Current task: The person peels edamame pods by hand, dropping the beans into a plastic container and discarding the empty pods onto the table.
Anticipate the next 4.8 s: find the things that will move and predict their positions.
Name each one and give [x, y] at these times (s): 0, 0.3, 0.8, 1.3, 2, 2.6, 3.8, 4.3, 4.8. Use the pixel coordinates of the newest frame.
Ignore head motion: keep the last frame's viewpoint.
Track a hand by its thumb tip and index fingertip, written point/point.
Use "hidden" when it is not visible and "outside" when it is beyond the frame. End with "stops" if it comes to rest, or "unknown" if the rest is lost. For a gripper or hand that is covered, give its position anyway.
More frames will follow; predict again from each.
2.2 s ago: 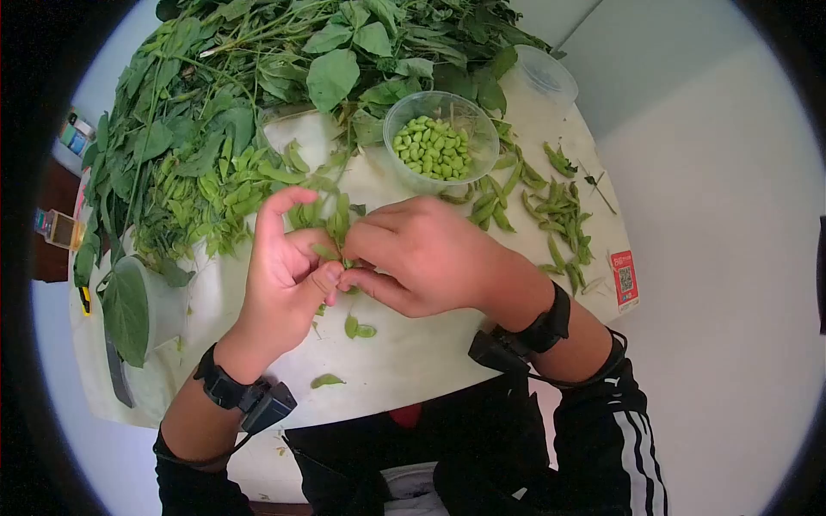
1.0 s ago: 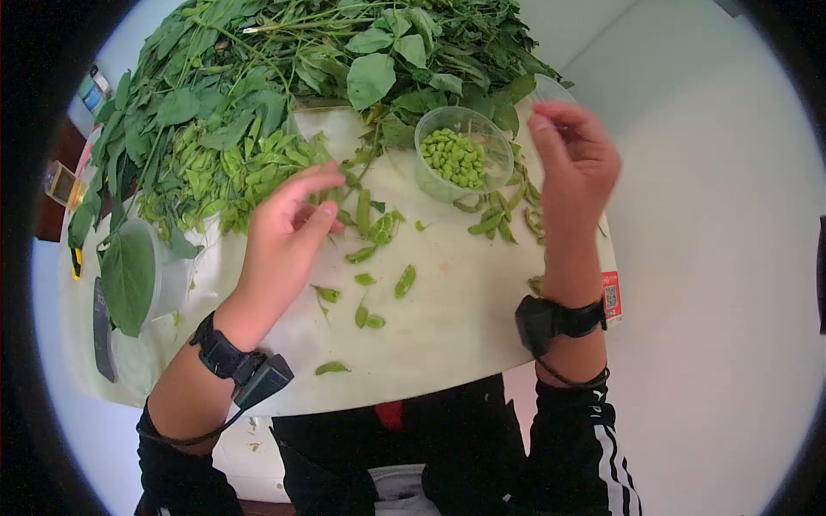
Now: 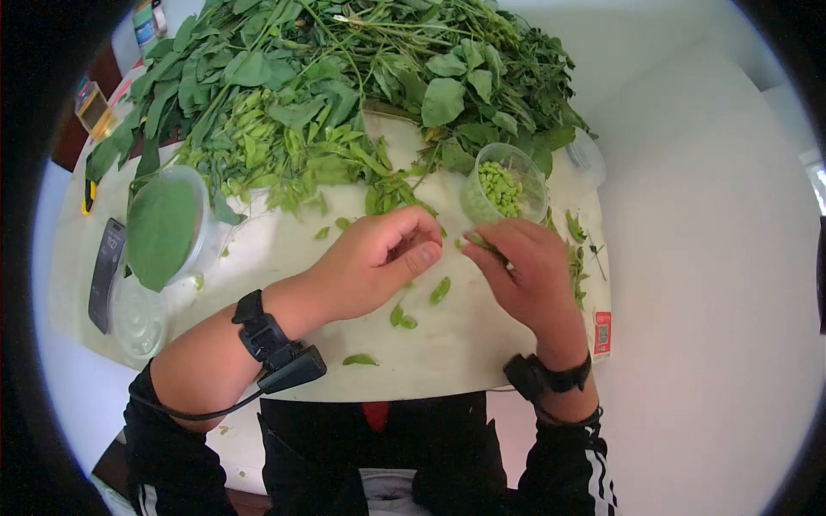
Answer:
green edamame pod: [480, 241] [431, 232] [438, 248] [420, 253] [437, 255] [430, 250] [438, 251] [441, 233] [427, 246]
left hand: [439, 257]/[430, 249] [431, 244]/[417, 222] [419, 232]/[406, 220] [413, 230]/[408, 234] [423, 236]/[420, 224] [425, 243]/[419, 219] [436, 231]/[434, 238] [430, 234]/[421, 218] [415, 251]/[419, 228]
right hand: [471, 252]/[473, 240] [420, 253]/[428, 217] [421, 259]/[435, 254] [432, 266]/[440, 257] [428, 266]/[435, 255] [429, 265]/[437, 262] [432, 269]/[444, 264] [439, 246]/[450, 242] [430, 262]/[438, 257]

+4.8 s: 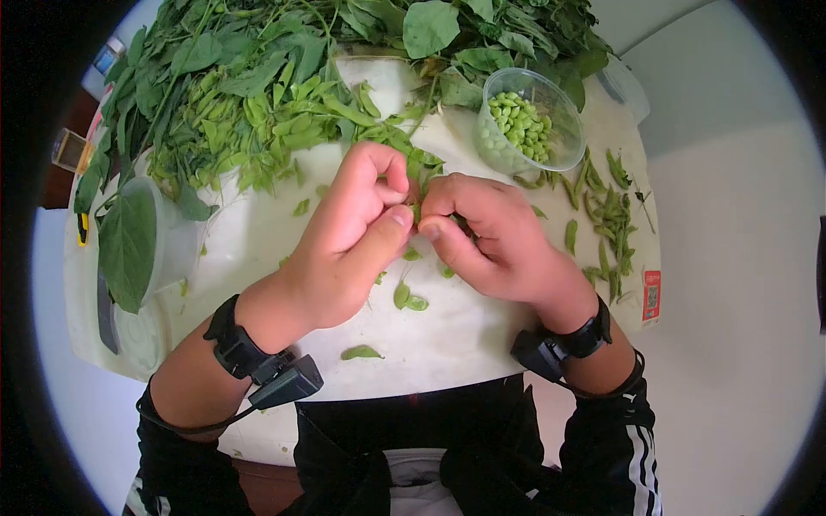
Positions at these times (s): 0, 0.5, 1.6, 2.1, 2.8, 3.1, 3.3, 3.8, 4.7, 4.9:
green edamame pod: [416, 213] [412, 219] [427, 195] [431, 207] hidden hidden hidden hidden hidden hidden
green edamame pod: hidden hidden hidden hidden hidden [444, 225] [444, 156] [473, 165] [470, 178] [475, 187]
left hand: [405, 220]/[406, 188] [402, 223]/[401, 187] [418, 208]/[410, 191] [417, 213]/[419, 196] [410, 147]/[413, 136] [537, 97]/[541, 69] [475, 84]/[456, 40] [469, 179]/[447, 155] [442, 181]/[448, 191] [446, 181]/[447, 200]
right hand: [426, 232]/[437, 224] [414, 225]/[433, 231] [430, 210]/[435, 207] [436, 225]/[436, 222] [440, 239]/[438, 230] [434, 256]/[428, 246] [452, 173]/[433, 176] [470, 182]/[462, 92] [436, 193]/[446, 171] [441, 195]/[455, 179]

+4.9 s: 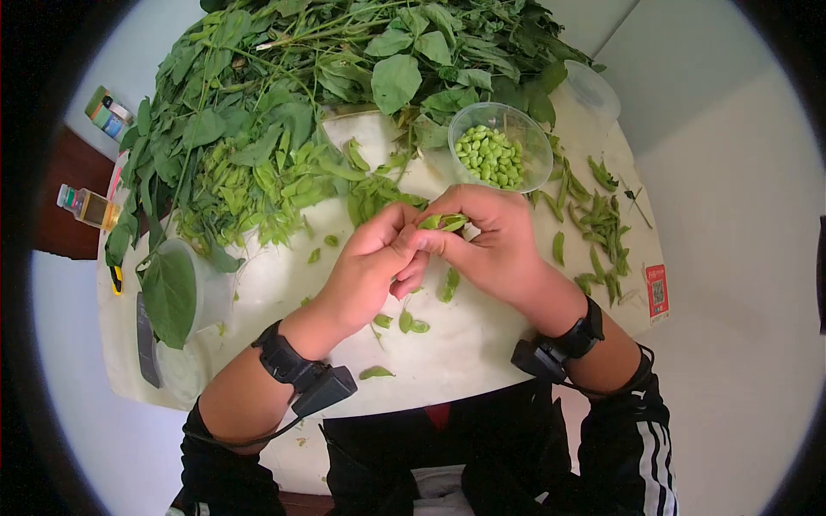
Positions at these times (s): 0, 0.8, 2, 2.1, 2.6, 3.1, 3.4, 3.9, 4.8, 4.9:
green edamame pod: [443, 223] [435, 250] [409, 246] [414, 239] [435, 229] [387, 227] [388, 229] [388, 243] [394, 232] [399, 231]
left hand: [418, 222]/[424, 237] [418, 226]/[432, 257] [380, 200]/[409, 233] [376, 198]/[407, 225] [396, 216]/[404, 213] [405, 227]/[384, 192] [402, 229]/[379, 194] [399, 243]/[371, 210] [420, 243]/[393, 184] [425, 242]/[393, 180]
right hand: [414, 235]/[426, 219] [441, 256]/[445, 244] [427, 259]/[439, 249] [430, 249]/[432, 238] [414, 231]/[415, 225] [423, 220]/[416, 197] [417, 238]/[411, 219] [407, 251]/[415, 240] [486, 173]/[497, 155] [501, 160]/[502, 135]

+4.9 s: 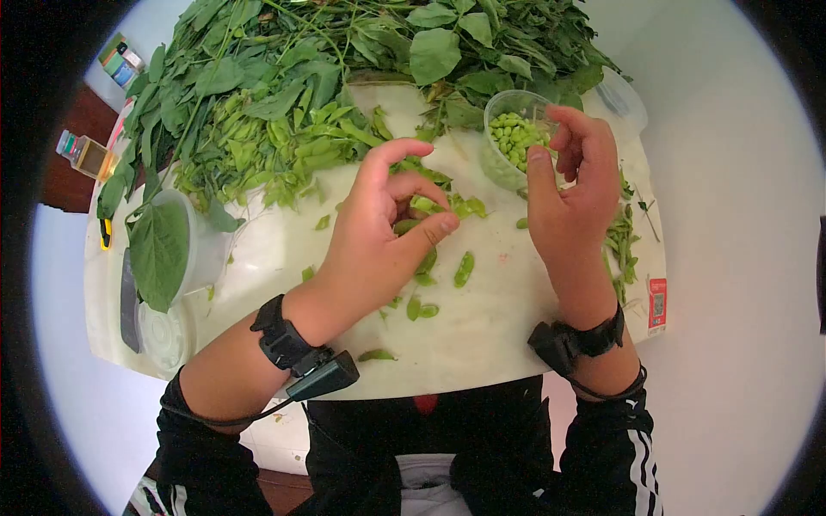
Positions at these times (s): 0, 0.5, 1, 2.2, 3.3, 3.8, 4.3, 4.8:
green edamame pod: [426, 205] [452, 216] [446, 212] [441, 206] [421, 175] hidden hidden hidden
green edamame pod: [405, 227] [416, 235] hidden hidden hidden [445, 214] [443, 204] [433, 223]
left hand: [452, 221]/[428, 150] [458, 233]/[443, 159] [438, 229]/[429, 169] [424, 214]/[411, 174] [404, 177]/[412, 143] [442, 218]/[423, 129] [428, 206]/[429, 174] [422, 203]/[414, 183]
right hand: [541, 148]/[549, 123] [464, 202]/[459, 193] [448, 216]/[460, 201] [467, 201]/[462, 187] [555, 138]/[554, 113] [457, 219]/[451, 192] [457, 220]/[470, 214] [451, 237]/[455, 230]

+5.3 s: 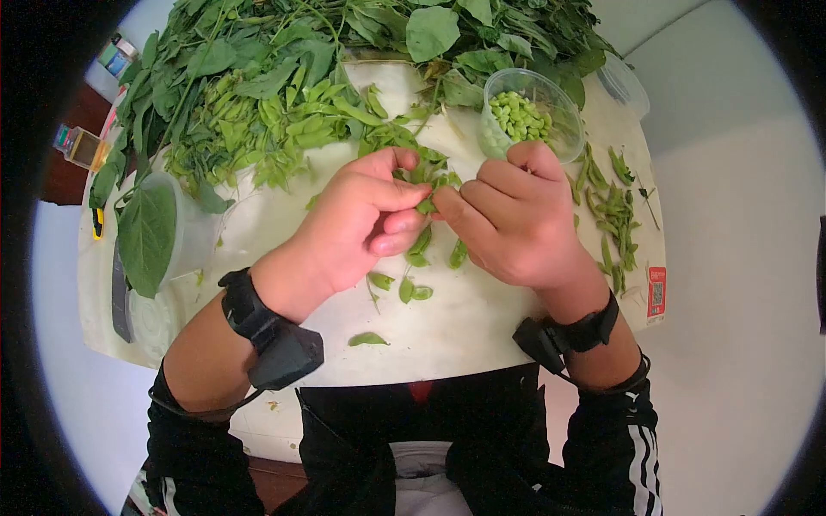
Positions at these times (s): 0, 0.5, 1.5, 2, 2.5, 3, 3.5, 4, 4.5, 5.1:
green edamame pod: [427, 205] [463, 195] [458, 205] [447, 194] [441, 185] [453, 190] [458, 193] hidden hidden hidden
green edamame pod: hidden hidden hidden hidden hidden hidden hidden hidden [462, 163] [423, 171]
left hand: [421, 186]/[421, 165] [427, 172]/[429, 167] [420, 221]/[421, 216] [424, 175]/[426, 214] [419, 162]/[422, 201] [436, 174]/[436, 216] [435, 175]/[442, 201] [474, 73]/[486, 62] [442, 117]/[453, 103] [416, 181]/[407, 139]
right hand: [463, 215]/[455, 199] [457, 210]/[460, 200] [449, 220]/[450, 219] [449, 205]/[448, 192] [435, 198]/[434, 184] [446, 204]/[454, 201] [450, 201]/[462, 196] [455, 232]/[472, 227] [463, 186]/[471, 130] [460, 178]/[468, 154]

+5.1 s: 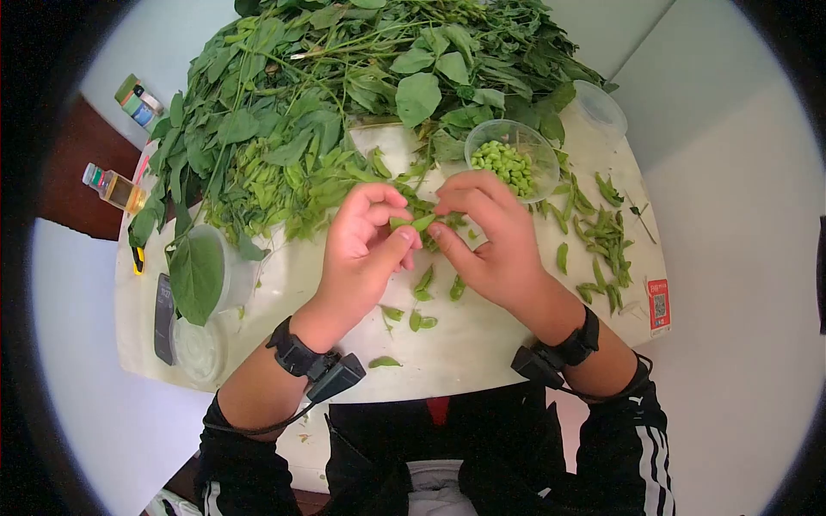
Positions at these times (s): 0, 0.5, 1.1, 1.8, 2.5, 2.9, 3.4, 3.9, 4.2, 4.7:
green edamame pod: [413, 224] [415, 235] [421, 254] [418, 232] [425, 230] [423, 226] [422, 235] [425, 242] [418, 223] [400, 240]
shelled green bean: hidden hidden hidden hidden hidden hidden hidden hidden [450, 220] [539, 139]
left hand: [409, 233]/[400, 200] [416, 243]/[404, 204] [424, 262]/[416, 228] [415, 245]/[418, 216] [424, 240]/[423, 234] [418, 235]/[420, 235] [414, 240]/[415, 237] [421, 244]/[422, 247] [415, 232]/[416, 221] [397, 205]/[385, 190]
right hand: [443, 227]/[445, 209] [425, 249]/[426, 236] [439, 246]/[432, 249] [433, 220]/[421, 227] [434, 223]/[432, 219] [435, 226]/[432, 213] [422, 251]/[421, 232] [435, 243]/[435, 238] [454, 225]/[451, 217] [540, 151]/[544, 136]

